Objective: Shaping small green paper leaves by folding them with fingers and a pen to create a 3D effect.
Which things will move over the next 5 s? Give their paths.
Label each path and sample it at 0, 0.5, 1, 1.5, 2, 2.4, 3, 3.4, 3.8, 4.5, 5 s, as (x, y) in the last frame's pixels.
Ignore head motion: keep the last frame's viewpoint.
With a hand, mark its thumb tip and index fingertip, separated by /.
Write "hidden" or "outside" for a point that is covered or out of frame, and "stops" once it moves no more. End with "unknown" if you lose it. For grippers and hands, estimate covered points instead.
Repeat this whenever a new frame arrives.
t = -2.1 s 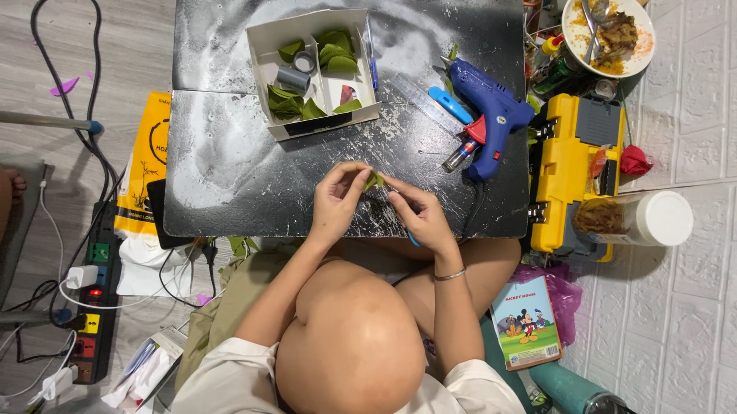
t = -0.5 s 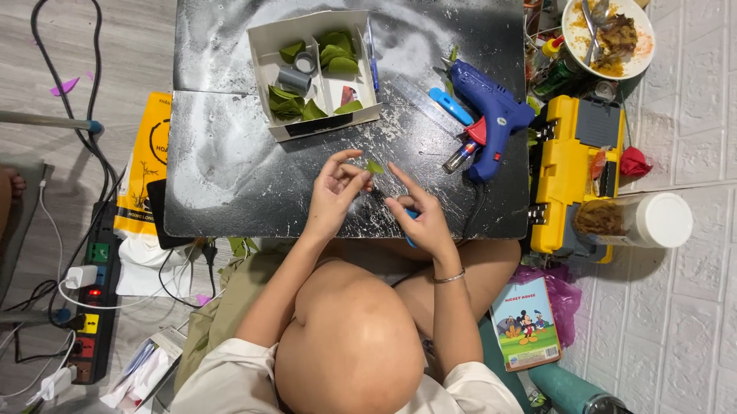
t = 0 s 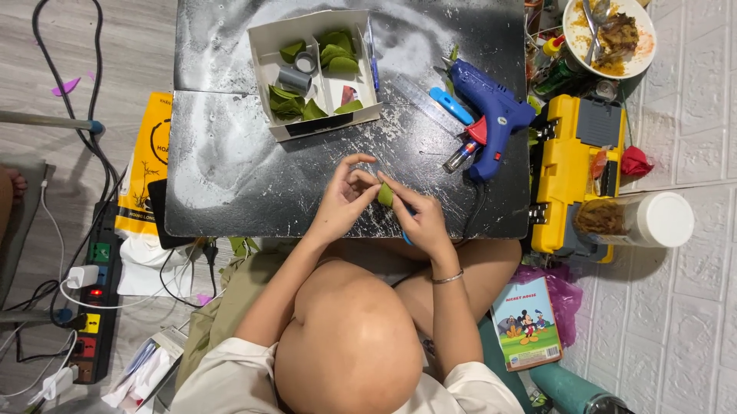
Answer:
green paper leaf: (385, 194) (386, 180) (390, 196) (387, 195) (388, 182) (390, 189) (383, 195) (395, 182) (389, 192) (379, 182) (387, 185)
small blue-handled scissors: (407, 229) (412, 221) (410, 228) (407, 215) (411, 222) (410, 226) (411, 216) (408, 226) (420, 207) (420, 221) (412, 221)
left hand: (378, 189)/(372, 158) (378, 186)/(372, 165) (382, 191)/(377, 161) (380, 189)/(378, 164) (379, 189)/(377, 169) (379, 189)/(378, 165) (379, 191)/(379, 166) (379, 189)/(379, 165) (387, 195)/(396, 187) (377, 178)/(386, 170) (377, 191)/(374, 155)
right hand: (393, 198)/(379, 176) (424, 190)/(425, 166) (391, 205)/(383, 178) (394, 200)/(387, 179) (425, 190)/(427, 167) (389, 204)/(390, 171) (392, 200)/(385, 182) (416, 193)/(418, 172) (392, 198)/(405, 183) (403, 195)/(410, 164) (389, 207)/(388, 178)

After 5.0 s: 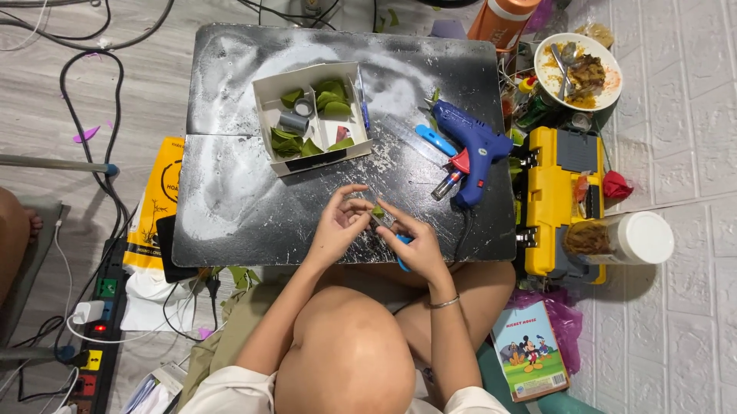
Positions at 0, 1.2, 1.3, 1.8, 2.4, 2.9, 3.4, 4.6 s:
green paper leaf: (378, 212) (379, 220) (378, 219) (363, 203) (401, 185) (397, 217) (388, 219) (440, 97)
small blue-handled scissors: (402, 244) (400, 245) (400, 245) (408, 245) (417, 241) (410, 252) (415, 240) (431, 247)
left hand: (369, 218)/(365, 185) (374, 217)/(368, 188) (373, 215)/(365, 186) (354, 201)/(353, 192) (401, 183)/(396, 175) (395, 213)/(400, 188) (384, 222)/(386, 206) (447, 146)/(465, 124)
right hand: (380, 232)/(378, 205) (382, 227)/(375, 204) (382, 226)/(376, 205) (413, 211)/(416, 191) (402, 222)/(426, 189) (402, 223)/(402, 204) (404, 227)/(405, 211) (449, 229)/(462, 213)

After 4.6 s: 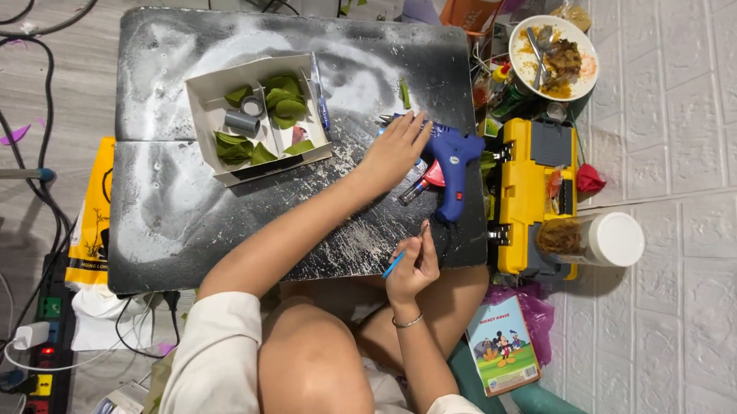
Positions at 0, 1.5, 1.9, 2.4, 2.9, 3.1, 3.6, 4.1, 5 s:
green paper leaf: (404, 94) (341, 222) (339, 231) (335, 238) (338, 231) (338, 232) (339, 233) (343, 230) (341, 239)
small blue-handled scissors: (396, 262) (362, 247) (362, 252) (363, 252) (362, 252) (361, 252) (366, 250) (369, 248) (366, 254)
left hand: (413, 148)/(432, 125) (336, 232)/(328, 216) (331, 235)/(340, 231) (318, 222)/(326, 212) (330, 228)/(327, 217) (327, 230)/(330, 222) (328, 232)/(332, 225) (328, 227)/(331, 217) (325, 234)/(335, 237)
right hand: (415, 242)/(428, 225) (340, 225)/(342, 225) (342, 232)/(343, 237) (345, 234)/(345, 238) (347, 230)/(349, 237) (343, 233)/(346, 239) (352, 233)/(354, 239) (358, 231)/(357, 235) (354, 224)/(354, 220)

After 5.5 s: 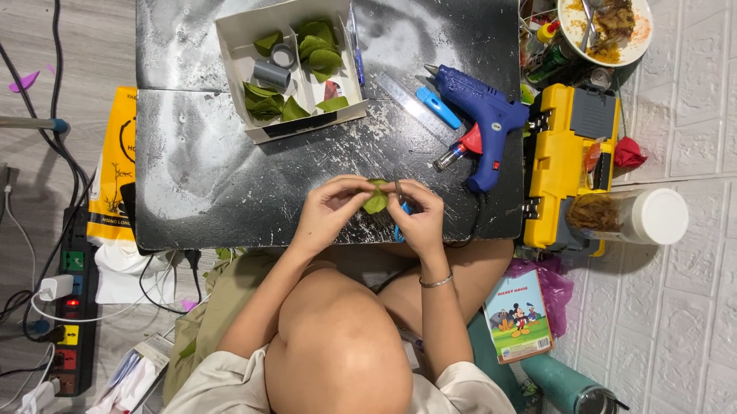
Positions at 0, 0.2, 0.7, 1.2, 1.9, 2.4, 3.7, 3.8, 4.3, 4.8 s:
green paper leaf: (375, 198) (374, 194) (376, 191) (376, 186) (378, 180) (379, 187) (371, 176) (360, 176) (370, 184) (368, 186)
small blue-handled scissors: (403, 213) (404, 211) (403, 211) (403, 214) (404, 214) (411, 213) (407, 231) (411, 227) (397, 233) (399, 229)
left hand: (368, 197)/(373, 183) (360, 190)/(372, 185) (358, 187)/(375, 183) (367, 193)/(373, 169) (372, 197)/(374, 161) (375, 202)/(380, 160) (368, 191)/(365, 160) (360, 187)/(356, 162) (362, 196)/(366, 172) (372, 193)/(369, 174)
right hand: (388, 194)/(382, 189) (391, 193)/(384, 185) (386, 191)/(385, 180) (376, 196)/(385, 176) (382, 195)/(397, 161) (395, 188)/(397, 183) (397, 196)/(393, 173) (412, 189)/(403, 165) (374, 204)/(371, 162) (381, 201)/(381, 166)

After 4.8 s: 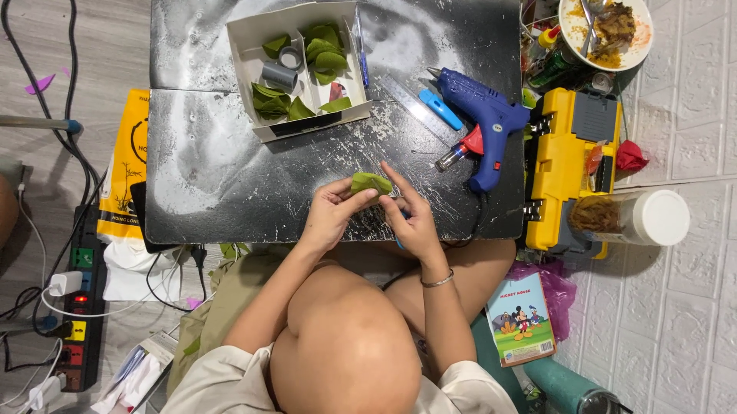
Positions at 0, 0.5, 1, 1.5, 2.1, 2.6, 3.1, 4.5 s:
green paper leaf: (371, 184) (362, 171) (380, 185) (384, 191) (384, 192) (380, 189) (369, 180) (374, 173)
small blue-handled scissors: (401, 227) (423, 232) (406, 223) (406, 222) (405, 230) stops
left hand: (375, 191)/(372, 173) (358, 177)/(361, 158) (372, 191)/(380, 172) (375, 193)/(385, 174) (374, 194)/(379, 173) (378, 196)/(382, 163) (363, 183)/(367, 165) (368, 189)/(356, 165)
right hand: (384, 199)/(384, 165) (450, 221)/(462, 191) (384, 204)/(386, 161) (380, 201)/(379, 165) (382, 200)/(381, 175) (392, 196)/(389, 179) (379, 207)/(379, 174) (379, 199)/(374, 187)

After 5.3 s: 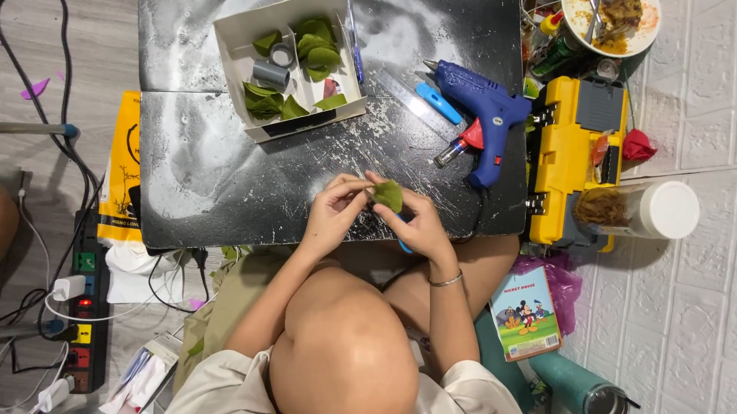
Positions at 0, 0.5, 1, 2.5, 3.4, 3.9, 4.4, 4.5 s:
green paper leaf: (387, 195) (386, 191) (369, 172) (372, 171) (399, 190) (394, 189) (392, 202) (391, 200)
small blue-handled scissors: (404, 236) (401, 235) (430, 227) (408, 231) (413, 235) (411, 237) stops
left hand: (367, 193)/(373, 184) (371, 192)/(376, 189) (353, 180)/(360, 174) (362, 187)/(353, 160) (375, 199)/(381, 192) stops
right hand: (371, 208)/(366, 187) (378, 197)/(375, 182) (440, 191)/(456, 149) (380, 210)/(396, 158) (384, 196)/(377, 181) (382, 202)/(372, 192) stops

